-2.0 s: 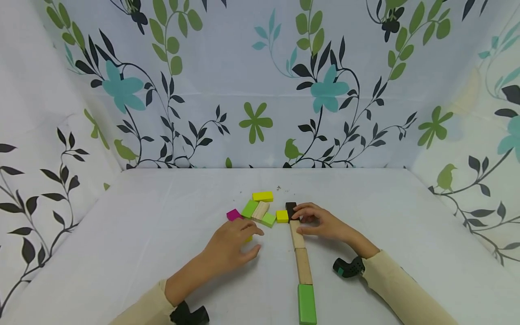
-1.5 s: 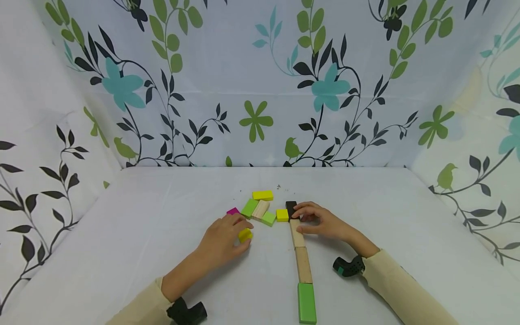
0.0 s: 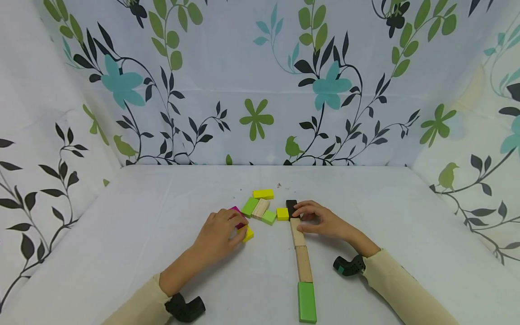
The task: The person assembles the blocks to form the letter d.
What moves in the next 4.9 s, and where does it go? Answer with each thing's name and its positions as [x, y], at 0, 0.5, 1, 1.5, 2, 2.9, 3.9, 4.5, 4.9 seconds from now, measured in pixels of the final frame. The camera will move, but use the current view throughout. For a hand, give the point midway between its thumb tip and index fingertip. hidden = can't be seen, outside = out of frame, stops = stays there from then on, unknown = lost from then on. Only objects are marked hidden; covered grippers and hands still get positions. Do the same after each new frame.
magenta rectangular block: [236, 215] [240, 221] [237, 222] [234, 222] [234, 221] [241, 221] [263, 226] [269, 230] [275, 234]
left hand: [241, 228] [236, 223] [233, 222] [232, 222] [233, 221] [240, 221] [260, 227] [268, 231] [274, 233]

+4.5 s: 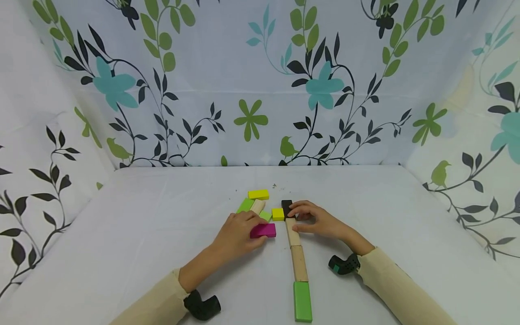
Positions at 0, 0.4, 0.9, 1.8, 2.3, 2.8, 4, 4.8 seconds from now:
magenta rectangular block: [263, 231] [270, 234] [272, 237] stops
left hand: [262, 231] [268, 233] [270, 236] [274, 236] [274, 234] [262, 220] [239, 211] [236, 210]

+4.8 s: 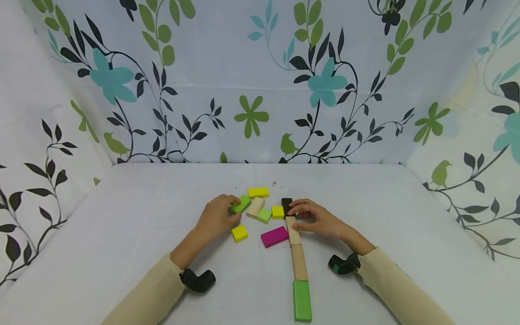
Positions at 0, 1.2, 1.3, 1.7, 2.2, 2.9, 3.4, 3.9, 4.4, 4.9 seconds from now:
light green rectangular block: [241, 205] [246, 214] [247, 215] [247, 223] [248, 237] [248, 246] stops
left hand: [236, 208] [241, 221] [241, 223] [241, 231] [241, 244] [243, 252] [243, 250] [244, 246] [243, 236] [250, 225]

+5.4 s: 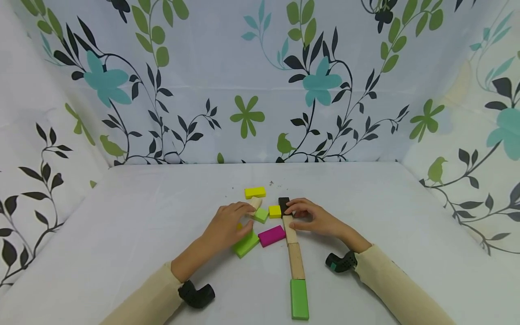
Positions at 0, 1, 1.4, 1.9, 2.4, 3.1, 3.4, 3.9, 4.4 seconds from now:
natural wood rectangular block: [253, 205] [249, 209] [249, 210] [247, 208] [245, 216] [246, 232] [243, 241] [247, 260] [246, 276]
left hand: [250, 217] [244, 215] [242, 214] [240, 214] [237, 222] [236, 238] [233, 247] [236, 267] [235, 284]

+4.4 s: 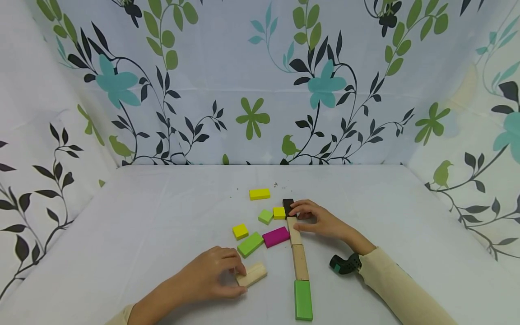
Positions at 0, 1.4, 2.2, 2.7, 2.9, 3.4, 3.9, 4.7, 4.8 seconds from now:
natural wood rectangular block: [252, 274] [235, 275] [235, 270] stops
left hand: [241, 282] [231, 281] [232, 276] [234, 275] [233, 275] [237, 259] [235, 238] [239, 207] [240, 204]

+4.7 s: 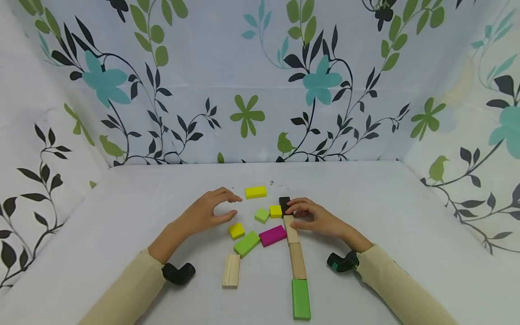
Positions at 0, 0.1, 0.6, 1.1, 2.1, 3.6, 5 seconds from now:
long yellow block: [256, 192] [256, 192] [256, 192] [256, 192] [252, 194] [243, 206] [246, 238]
left hand: [234, 207] [235, 204] [241, 196] [245, 194] [243, 198] [233, 209] [235, 241]

